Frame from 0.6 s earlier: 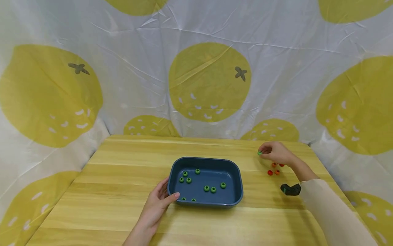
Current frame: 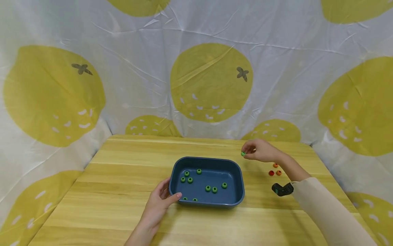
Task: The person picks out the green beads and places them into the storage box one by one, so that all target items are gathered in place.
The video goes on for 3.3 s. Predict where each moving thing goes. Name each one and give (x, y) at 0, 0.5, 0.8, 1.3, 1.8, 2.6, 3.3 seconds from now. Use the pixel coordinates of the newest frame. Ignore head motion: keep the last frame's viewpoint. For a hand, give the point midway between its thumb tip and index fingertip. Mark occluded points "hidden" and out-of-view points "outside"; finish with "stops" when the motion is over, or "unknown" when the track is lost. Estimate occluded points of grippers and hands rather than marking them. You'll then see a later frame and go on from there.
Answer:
green bead: (243, 154) (233, 156) (230, 157) (222, 160) (214, 161) (202, 166) (202, 180)
right hand: (239, 156) (229, 158) (226, 160) (218, 163) (210, 164) (197, 167) (197, 167)

